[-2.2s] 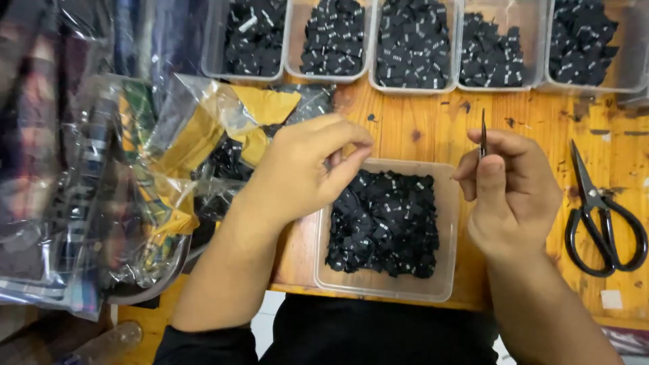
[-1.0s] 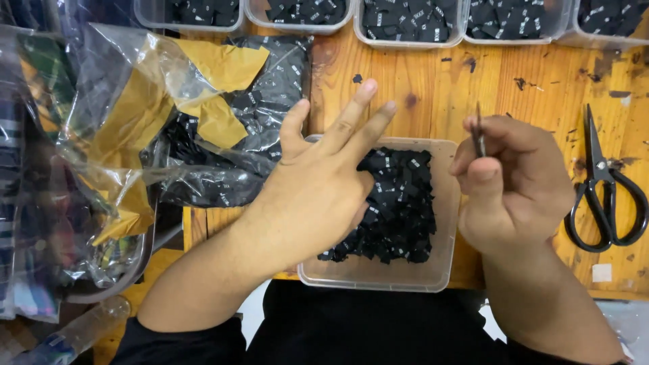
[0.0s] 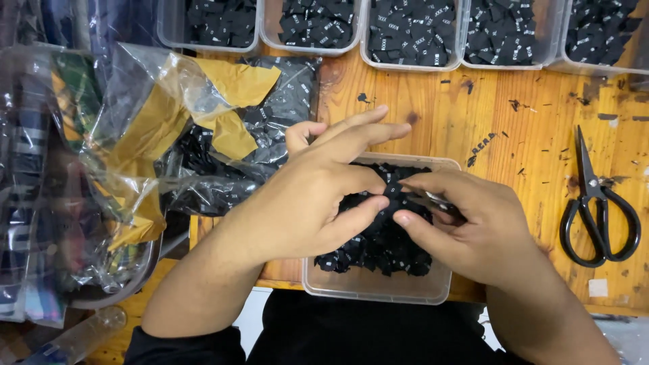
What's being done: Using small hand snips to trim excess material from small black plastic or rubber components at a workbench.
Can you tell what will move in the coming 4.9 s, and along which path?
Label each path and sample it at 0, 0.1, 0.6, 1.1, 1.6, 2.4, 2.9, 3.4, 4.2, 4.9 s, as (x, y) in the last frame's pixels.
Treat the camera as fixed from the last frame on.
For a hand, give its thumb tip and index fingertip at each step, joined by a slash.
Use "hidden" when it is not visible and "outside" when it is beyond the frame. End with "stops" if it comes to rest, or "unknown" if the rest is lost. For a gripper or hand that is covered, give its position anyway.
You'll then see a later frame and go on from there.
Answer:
small black thread snips: (438, 202) (433, 205) (475, 188) (476, 190) (473, 185) (430, 197) (431, 199) (432, 192) (428, 200) (430, 200)
small black size label: (392, 194) (394, 192) (425, 195) (417, 197) (404, 188) (397, 177) (400, 180) (396, 178) (401, 189) (406, 194)
left hand: (385, 200)/(368, 217) (386, 201)/(377, 214) (380, 222)/(351, 230) (410, 205)/(405, 202) (401, 193)/(396, 191) (382, 179)/(391, 172) (386, 181)/(395, 174) (383, 179)/(392, 171) (391, 187)/(398, 183) (396, 191)/(402, 184)
right hand: (397, 215)/(401, 190) (400, 211)/(405, 196) (433, 191)/(434, 197) (425, 194)/(425, 197) (444, 194)/(422, 172) (426, 212)/(409, 192) (425, 214)/(412, 193) (425, 207)/(413, 186) (423, 217)/(411, 194) (427, 215)/(412, 197)

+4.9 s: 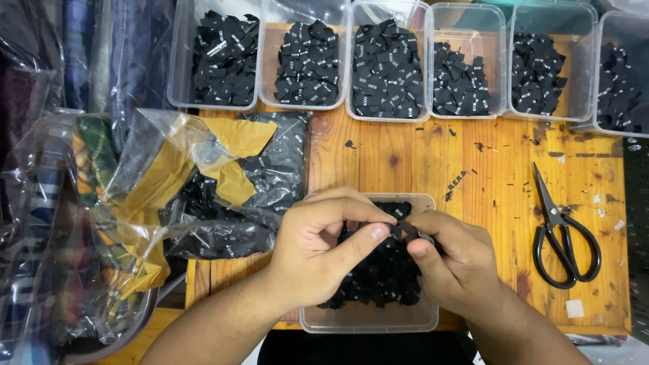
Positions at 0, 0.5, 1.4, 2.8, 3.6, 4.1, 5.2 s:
small black thread snips: (416, 234) (442, 232) (443, 228) (446, 229) (406, 231) (402, 232) (400, 236)
small black size label: (394, 230) (402, 239) (410, 251) (383, 216) (384, 236) (382, 235) (380, 229)
left hand: (385, 228)/(391, 221) (397, 241)/(394, 217) (402, 247)/(403, 240) (381, 226)/(384, 206) (378, 229)/(377, 223) (375, 228)/(378, 218) (377, 226)/(377, 226)
right hand: (414, 248)/(399, 232) (410, 240)/(407, 237) (411, 240)/(402, 237) (459, 244)/(410, 212) (417, 246)/(390, 247) (415, 246)/(387, 249) (402, 252)/(384, 245)

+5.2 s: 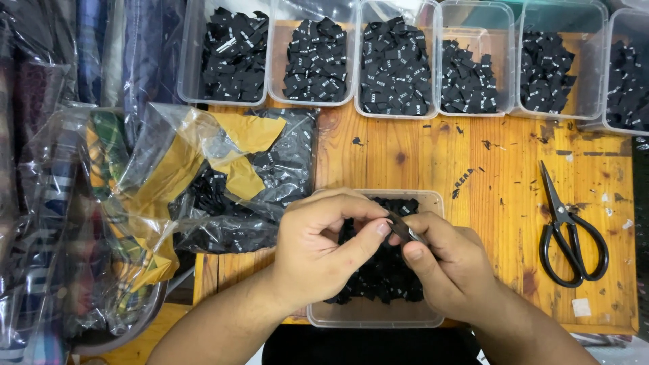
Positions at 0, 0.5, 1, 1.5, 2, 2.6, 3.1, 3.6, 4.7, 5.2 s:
small black thread snips: (408, 231) (407, 231) (407, 232) (409, 227) (420, 222) (443, 215) (451, 221) (446, 223) (486, 195) (516, 191)
small black size label: (389, 223) (389, 223) (389, 223) (392, 222) (385, 213) (391, 205) (416, 215) (413, 221) hidden hidden
left hand: (386, 220)/(386, 221) (387, 221)/(388, 221) (385, 220)/(385, 220) (385, 222)/(385, 220) (381, 215)/(384, 186) (377, 214)/(398, 199) (390, 231)/(412, 210) (391, 234)/(411, 236) (371, 124)/(385, 85) (418, 260)/(428, 248)
right hand: (410, 247)/(392, 241) (409, 246)/(391, 241) (408, 247)/(394, 240) (417, 242)/(398, 242) (427, 239)/(402, 235) (449, 234)/(416, 224) (422, 225)/(421, 232) (417, 230)/(416, 232) (460, 189)/(457, 183) (487, 182)/(484, 183)

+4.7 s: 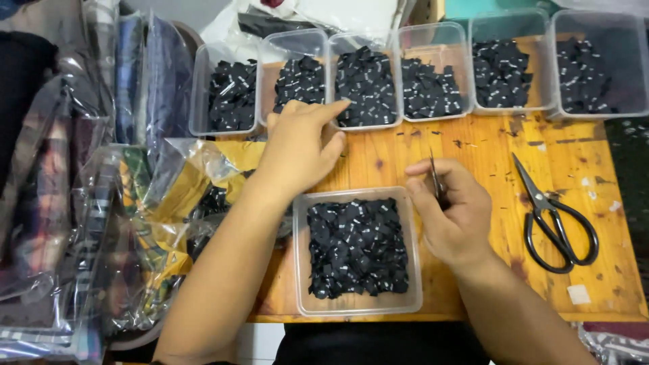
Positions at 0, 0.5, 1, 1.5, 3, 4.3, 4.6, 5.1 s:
small black thread snips: (437, 182) (456, 174) (460, 168) (437, 161) (437, 174) (411, 219) (403, 225) (405, 225)
small black size label: hidden hidden hidden hidden hidden (344, 245) (349, 236) (361, 233)
left hand: (338, 135)/(348, 102) (353, 229)/(365, 221) (332, 291)/(338, 300) (317, 234)/(318, 259) (319, 254)/(319, 275) (342, 249)/(340, 249) (346, 245)/(350, 219) (352, 250)/(357, 222)
right hand: (415, 180)/(411, 175) (432, 170)/(428, 170) (436, 169)/(431, 168) (420, 164)/(416, 161) (411, 168)/(409, 164) (385, 222)/(378, 210) (377, 231)/(367, 220) (375, 227)/(376, 232)

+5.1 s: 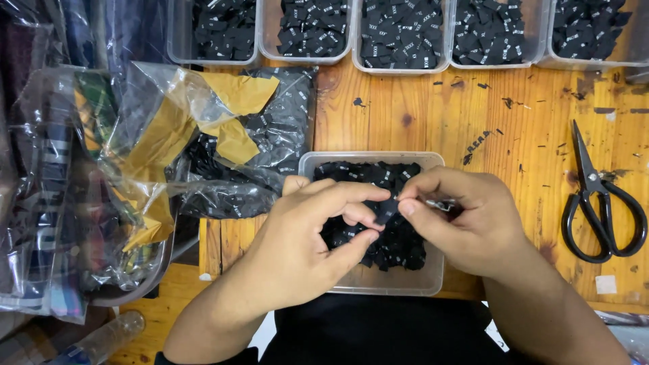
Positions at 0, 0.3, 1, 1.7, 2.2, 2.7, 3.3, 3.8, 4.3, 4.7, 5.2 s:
small black thread snips: (442, 205) (457, 194) (439, 191) (408, 203) (406, 207) (409, 206) (410, 206) (413, 206) (427, 185) (413, 206) (413, 205)
small black size label: (387, 210) (405, 197) (391, 187) (384, 193) (385, 201) (389, 202) (390, 199) (394, 197) (396, 191) (392, 194) (392, 196)
left hand: (376, 231)/(386, 199) (381, 240)/(379, 191) (384, 194)/(384, 188) (380, 193)/(382, 190) (386, 200)/(388, 203) (390, 200)/(391, 201) (391, 199)/(392, 199) (392, 199)/(392, 196) (391, 195)/(395, 186) (388, 196)/(390, 191) (390, 200)/(389, 192)
right hand: (403, 203)/(403, 209) (417, 196)/(416, 203) (457, 201)/(405, 185) (413, 218)/(394, 214) (409, 222)/(390, 216) (409, 221)/(396, 218) (409, 221)/(395, 215) (409, 220)/(398, 216) (433, 205)/(412, 204) (412, 221)/(397, 214) (412, 220)/(398, 211)

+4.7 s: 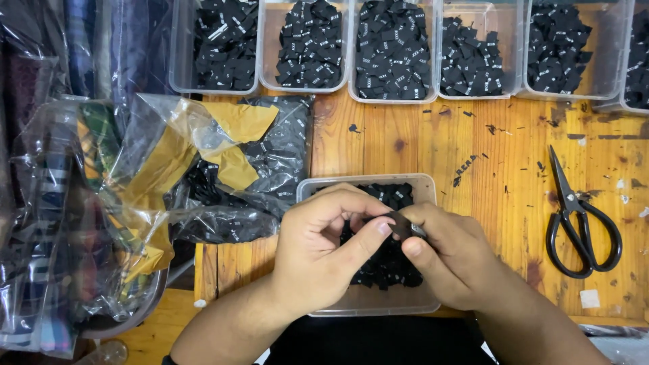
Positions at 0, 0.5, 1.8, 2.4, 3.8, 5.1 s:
small black thread snips: (410, 228) (409, 227) (408, 228) (403, 225) (407, 228) (425, 215)
small black size label: (390, 219) (391, 220) (388, 221) (387, 220) (387, 222) (377, 223)
left hand: (387, 220)/(389, 215) (389, 224)/(388, 217) (385, 222)/(385, 218) (385, 223)/(384, 221) (385, 225)/(386, 220) (369, 219)/(375, 216)
right hand: (409, 243)/(394, 235) (410, 242)/(394, 233) (409, 243)/(394, 237) (408, 237)/(392, 235) (404, 240)/(388, 232) (419, 228)/(401, 213)

